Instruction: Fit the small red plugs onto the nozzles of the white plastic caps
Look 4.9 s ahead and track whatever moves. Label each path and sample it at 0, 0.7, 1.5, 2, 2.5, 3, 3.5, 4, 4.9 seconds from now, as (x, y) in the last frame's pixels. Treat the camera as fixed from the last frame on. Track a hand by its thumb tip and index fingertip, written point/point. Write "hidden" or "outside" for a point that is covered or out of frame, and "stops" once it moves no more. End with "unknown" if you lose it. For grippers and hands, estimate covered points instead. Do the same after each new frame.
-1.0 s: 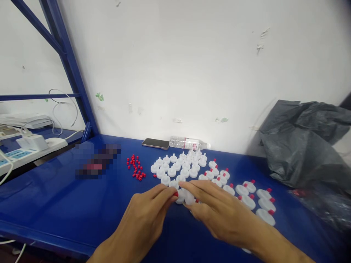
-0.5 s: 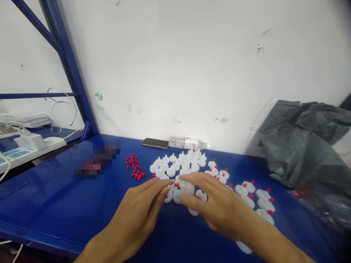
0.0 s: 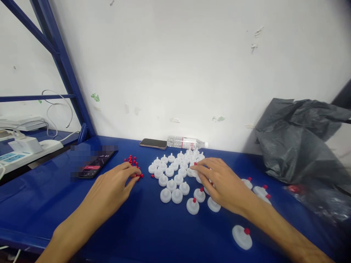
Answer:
white plastic nozzle cap: hidden (190, 181) (185, 186) (184, 196) (182, 195) (182, 199) (191, 181) (188, 187) (185, 192)
small red plug: hidden hidden (160, 181) (177, 197) (173, 194) (175, 200) (193, 176) (189, 182) (187, 185)
left hand: (136, 175)/(140, 177) (136, 177)/(138, 182) (162, 184)/(165, 184) (175, 197)/(183, 197) (175, 195)/(180, 194) (173, 200)/(181, 206) (151, 179)/(157, 178) (154, 182)/(159, 184) (153, 183)/(157, 187)
right hand: (202, 173)/(191, 169) (201, 182)/(189, 184) (197, 191)/(179, 194) (184, 204)/(183, 207) (184, 205)/(180, 188) (189, 208)/(178, 201) (197, 176)/(194, 176) (188, 184)/(186, 184) (166, 256)/(194, 254)

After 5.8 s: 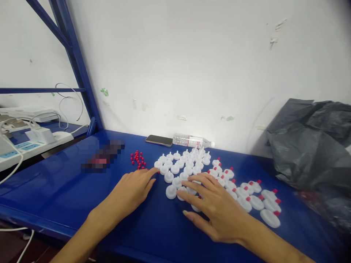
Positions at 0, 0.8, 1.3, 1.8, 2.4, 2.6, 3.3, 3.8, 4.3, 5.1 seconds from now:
white plastic nozzle cap: (182, 194) (187, 194) (187, 198) (190, 195) (191, 197) (187, 195) (187, 203) stops
small red plug: (158, 172) (162, 176) (180, 197) (181, 195) (182, 193) (181, 187) hidden hidden hidden hidden
small red plug: hidden hidden hidden hidden hidden hidden (148, 172) (165, 182) (173, 187) (175, 191)
left hand: (152, 178)/(160, 171) (161, 178)/(163, 179) (181, 196)/(185, 198) unknown
right hand: (187, 210)/(178, 195) (190, 205)/(177, 202) (194, 210)/(178, 206) (196, 206)/(190, 203) (192, 206)/(179, 204) (189, 203)/(175, 194) (183, 206)/(174, 192) (176, 222)/(166, 196) (175, 223)/(168, 200) (175, 226)/(169, 203)

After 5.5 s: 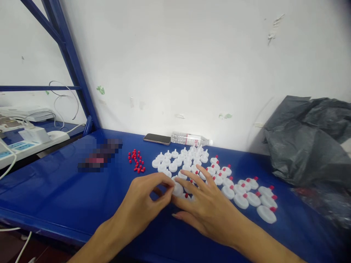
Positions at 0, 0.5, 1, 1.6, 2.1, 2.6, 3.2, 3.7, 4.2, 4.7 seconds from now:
white plastic nozzle cap: (177, 189) (182, 190) (185, 195) (185, 197) (186, 190) (225, 151) (231, 167) stops
small red plug: (172, 187) (173, 186) (176, 194) (177, 196) (175, 191) (221, 145) (228, 165) (230, 164) (232, 162) (232, 162)
white plastic nozzle cap: (175, 181) (175, 181) (175, 181) (175, 181) (175, 181) (175, 181) (175, 181) (175, 181) (174, 182) (181, 186)
small red plug: hidden hidden hidden hidden hidden hidden hidden (142, 170) (148, 164) (162, 170)
left hand: (169, 189)/(175, 191) (174, 186)/(177, 194) (172, 195)/(174, 209) (167, 200)/(178, 205) (172, 193)/(179, 198) unknown
right hand: (173, 212)/(167, 194) (189, 194)/(178, 190) (195, 198)/(187, 202) (196, 199)/(186, 207) (193, 195)/(182, 196) (224, 153)/(223, 148) (231, 163)/(232, 165) (208, 164)/(203, 163) (181, 200)/(170, 186) (183, 199)/(174, 184)

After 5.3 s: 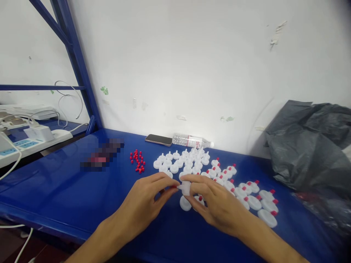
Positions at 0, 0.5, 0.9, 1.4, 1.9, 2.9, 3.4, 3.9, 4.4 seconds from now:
white plastic nozzle cap: (185, 188) (186, 192) (207, 172) (240, 161) (244, 163) (242, 170) stops
small red plug: (177, 187) (177, 192) (199, 170) (234, 158) (247, 158) hidden hidden (245, 166) (245, 166)
white plastic nozzle cap: (168, 175) (168, 175) (168, 175) (168, 175) (168, 175) (168, 175) (168, 175) (168, 175) (171, 186)
small red plug: hidden hidden hidden hidden (140, 170) (148, 169) (153, 172) (159, 175) (166, 180)
left hand: (176, 188)/(182, 187) (173, 191)/(179, 197) (160, 177)/(166, 176) (139, 170)/(139, 169) (139, 171)/(138, 175) (144, 172)/(149, 174) unknown
right hand: (191, 195)/(183, 196) (195, 202)/(185, 208) (208, 177)/(197, 170) (234, 158)/(235, 160) (248, 159)/(249, 160) unknown

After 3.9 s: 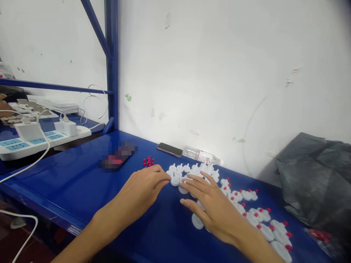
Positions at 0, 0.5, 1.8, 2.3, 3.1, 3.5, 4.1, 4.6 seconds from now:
white plastic nozzle cap: (183, 188) (188, 199) (186, 203) (236, 163) (233, 176) hidden hidden hidden
small red plug: (175, 186) (184, 192) (181, 198) (233, 158) (234, 170) hidden hidden hidden
small red plug: hidden hidden hidden hidden hidden (152, 175) (173, 177) (191, 190)
right hand: (181, 202)/(175, 191) (187, 208)/(181, 203) (196, 209)/(186, 217) (236, 165)/(227, 162) (229, 168)/(224, 169) (201, 187)/(197, 190) (198, 189)/(195, 185) (195, 197)/(190, 184)

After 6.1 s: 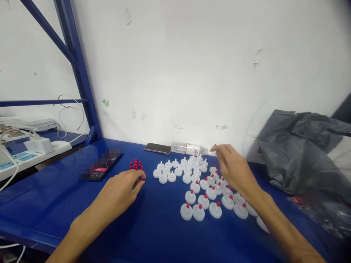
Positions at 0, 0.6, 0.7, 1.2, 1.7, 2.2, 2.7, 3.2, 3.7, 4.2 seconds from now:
white plastic nozzle cap: (219, 153) (222, 169) stops
small red plug: (216, 145) (219, 154) (220, 156) (223, 164) stops
white plastic nozzle cap: (187, 178) (187, 178) (187, 178) (187, 178) (188, 178) (176, 187) (175, 186) (175, 187) (237, 164) (235, 176)
small red plug: hidden hidden hidden (144, 175) (162, 182) (168, 188) (167, 186) (205, 171) (235, 159) (239, 171)
right hand: (218, 154)/(210, 152) (218, 161)/(220, 172) (218, 160)/(220, 172) (191, 177)/(184, 181) (183, 183)/(183, 184) (175, 196)/(173, 198) (175, 196)/(172, 200) (180, 192)/(171, 200) (234, 161)/(231, 161) (239, 178)/(236, 180)

